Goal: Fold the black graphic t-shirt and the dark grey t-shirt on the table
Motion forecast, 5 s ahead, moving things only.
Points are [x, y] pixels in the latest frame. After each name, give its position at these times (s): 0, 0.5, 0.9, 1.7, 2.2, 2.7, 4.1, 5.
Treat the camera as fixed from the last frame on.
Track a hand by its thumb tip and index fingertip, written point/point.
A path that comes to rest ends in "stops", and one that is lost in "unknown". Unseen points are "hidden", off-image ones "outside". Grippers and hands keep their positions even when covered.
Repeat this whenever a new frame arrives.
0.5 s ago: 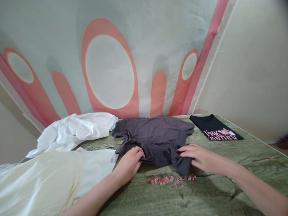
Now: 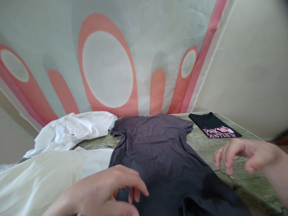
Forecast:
dark grey t-shirt: [158, 159] [158, 157] [157, 155] [152, 146] [152, 146] [152, 146] [148, 146] [151, 141]
left hand: [140, 215]/[150, 200] [141, 173]/[145, 160] [143, 187]/[150, 161] [191, 166]/[191, 149] unknown
right hand: [247, 166]/[228, 156] [187, 140]/[189, 144] [190, 135]/[192, 139] [189, 117]/[190, 117] [184, 114]/[186, 114] [181, 113]/[181, 115] [160, 122]/[160, 118] [188, 125]/[193, 127]

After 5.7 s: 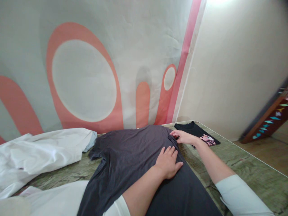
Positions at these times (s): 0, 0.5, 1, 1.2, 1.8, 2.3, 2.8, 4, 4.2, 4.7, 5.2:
dark grey t-shirt: [140, 162] [139, 162] [140, 163] [140, 160] [140, 161] [140, 163] [151, 172] [151, 171] [151, 158] [153, 162] [151, 161]
left hand: [184, 163]/[179, 152] [177, 159]/[177, 158] [177, 159]/[176, 157] [175, 153]/[174, 152] [179, 163]/[180, 156] [184, 166]/[180, 161] [166, 154]/[161, 145] [105, 140]/[104, 137] [104, 140]/[103, 137] [101, 137]/[102, 135] [99, 141]/[101, 139]
right hand: [179, 142]/[171, 136] [178, 137]/[173, 134] [183, 140]/[179, 138] [182, 142]/[180, 138] [185, 148]/[184, 143] [177, 135]/[179, 134] [169, 135]/[167, 131] [129, 157]/[126, 153] [109, 166]/[109, 158] [107, 159]/[108, 159] [105, 172]/[99, 173]

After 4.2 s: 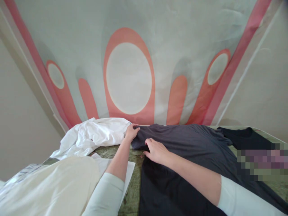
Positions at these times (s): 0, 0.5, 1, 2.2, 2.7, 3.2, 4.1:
dark grey t-shirt: [187, 157] [189, 161] [187, 160] [188, 160] [176, 159] stops
left hand: [139, 129]/[139, 126] [137, 126]/[137, 125] [135, 129]/[137, 128] [134, 136]/[132, 132] [143, 129]/[144, 128] [150, 124]/[149, 125] [148, 117]/[149, 118]
right hand: [146, 152]/[146, 146] [144, 146]/[145, 146] [143, 157]/[138, 156] [146, 154]/[139, 154] [173, 126]/[174, 124] [196, 123]/[198, 123] [205, 120]/[206, 122]

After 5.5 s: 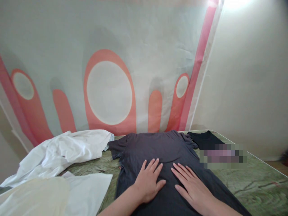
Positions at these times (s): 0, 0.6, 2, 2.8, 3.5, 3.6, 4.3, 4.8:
dark grey t-shirt: [164, 168] [164, 168] [164, 168] [164, 168] [164, 168] [164, 168] [164, 168] [162, 192]

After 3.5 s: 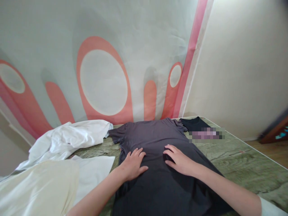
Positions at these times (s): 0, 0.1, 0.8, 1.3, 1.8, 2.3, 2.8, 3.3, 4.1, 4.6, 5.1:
dark grey t-shirt: [158, 161] [158, 161] [158, 161] [155, 165] [155, 166] [157, 163] [154, 157] [152, 152] [151, 150] stops
left hand: [148, 168]/[147, 155] [144, 174]/[146, 161] [126, 170]/[124, 173] [122, 151]/[120, 153] [117, 153]/[114, 153] [119, 152]/[120, 144] [180, 168]/[177, 159] [157, 139]/[158, 139] [135, 120]/[134, 121] [145, 126]/[142, 123] [131, 127]/[129, 125]
right hand: [167, 162]/[164, 154] [170, 168]/[166, 162] [182, 180]/[177, 176] [181, 182]/[181, 183] [180, 178]/[180, 179] [179, 147]/[177, 147] unknown

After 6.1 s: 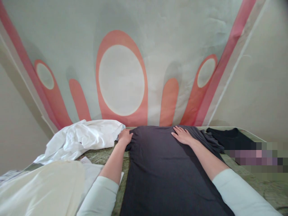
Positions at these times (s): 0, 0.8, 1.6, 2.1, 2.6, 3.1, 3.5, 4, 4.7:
dark grey t-shirt: [169, 167] [184, 205] stops
left hand: [132, 133]/[130, 130] [160, 142]/[157, 135] [178, 163]/[177, 152] [175, 194]/[176, 176] [154, 192]/[156, 174] [133, 192]/[130, 190] [133, 192]/[131, 193] [159, 161]/[158, 149] [161, 157]/[160, 146]
right hand: [172, 133]/[174, 128] [181, 138]/[181, 132] [187, 166]/[182, 151] outside/[181, 185] [181, 204]/[171, 181] outside/[166, 206] outside outside outside

